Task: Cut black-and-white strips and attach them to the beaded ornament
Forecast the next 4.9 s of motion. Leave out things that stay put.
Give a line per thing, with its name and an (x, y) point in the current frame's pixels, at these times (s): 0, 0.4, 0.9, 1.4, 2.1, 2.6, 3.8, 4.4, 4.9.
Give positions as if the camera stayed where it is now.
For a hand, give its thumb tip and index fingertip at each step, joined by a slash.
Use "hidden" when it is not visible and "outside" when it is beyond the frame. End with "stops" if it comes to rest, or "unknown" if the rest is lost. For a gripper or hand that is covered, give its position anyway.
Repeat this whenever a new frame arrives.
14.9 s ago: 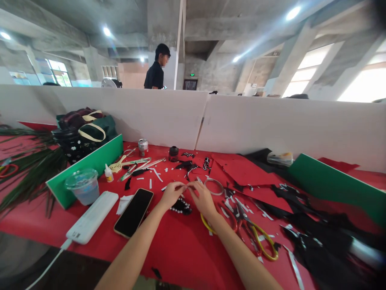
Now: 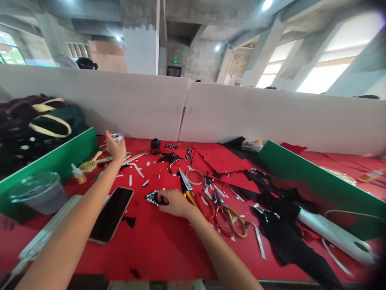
black ornament with white beads: (157, 198) (159, 202) (161, 203) (159, 191) (161, 187) (163, 183) (162, 184) (166, 187) (166, 185)
left hand: (125, 141)/(111, 130) (152, 177)/(155, 176) (162, 196)/(157, 195) (159, 184)/(156, 185) (160, 186)/(159, 185) (159, 189)/(155, 179) (153, 182)/(149, 173) (162, 189)/(162, 178) (163, 187)/(161, 181)
right hand: (160, 207)/(159, 203) (162, 196)/(162, 199) (169, 187)/(167, 188) (164, 189)/(167, 190) (165, 192)/(167, 182) (166, 190)/(171, 180) (168, 184)/(168, 183) (165, 190)/(168, 185) (162, 193)/(167, 182)

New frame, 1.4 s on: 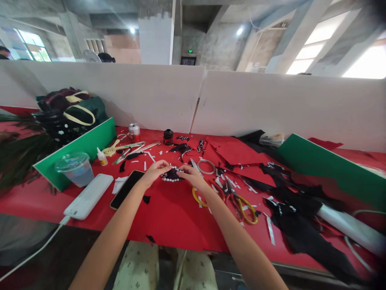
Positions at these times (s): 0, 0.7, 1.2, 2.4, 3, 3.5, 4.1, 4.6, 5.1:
black ornament with white beads: (173, 174) (174, 170) (176, 168) (175, 169) (178, 171) (179, 169) (182, 170) (180, 171) (179, 172)
left hand: (172, 167)/(170, 169) (173, 169)/(172, 169) (173, 173)/(169, 164) (167, 166)/(163, 159) (175, 172)/(174, 164) (176, 171)/(174, 166) (178, 175)/(178, 165) (176, 173)/(174, 164) (178, 177)/(174, 157)
right hand: (177, 173)/(179, 174) (178, 175)/(180, 167) (179, 174)/(183, 166) (180, 168)/(180, 168) (178, 173)/(181, 170) (175, 176)/(180, 168) (176, 178)/(181, 171) (175, 173)/(177, 175) (178, 170)/(179, 172)

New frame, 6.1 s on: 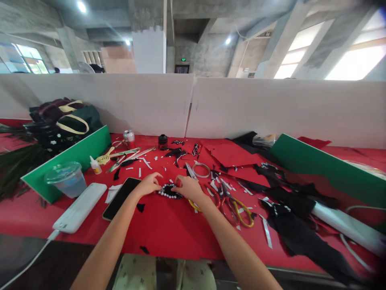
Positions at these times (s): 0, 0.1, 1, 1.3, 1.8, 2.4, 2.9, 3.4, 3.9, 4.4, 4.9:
left hand: (162, 188)/(163, 179) (161, 189)/(163, 176) (162, 184)/(166, 178) (163, 182)/(165, 181) (163, 181)/(165, 182) (163, 181)/(165, 181) (164, 180)/(165, 182) (163, 181)/(165, 182) (163, 179)/(166, 179) (173, 175)/(173, 173) (174, 174)/(173, 176)
right hand: (172, 189)/(176, 184) (172, 188)/(177, 185) (182, 177)/(182, 176) (200, 188)/(199, 189) outside/(384, 207) outside outside (327, 192)/(290, 174) (194, 159)/(179, 157) (184, 159)/(169, 157) (180, 160)/(166, 160)

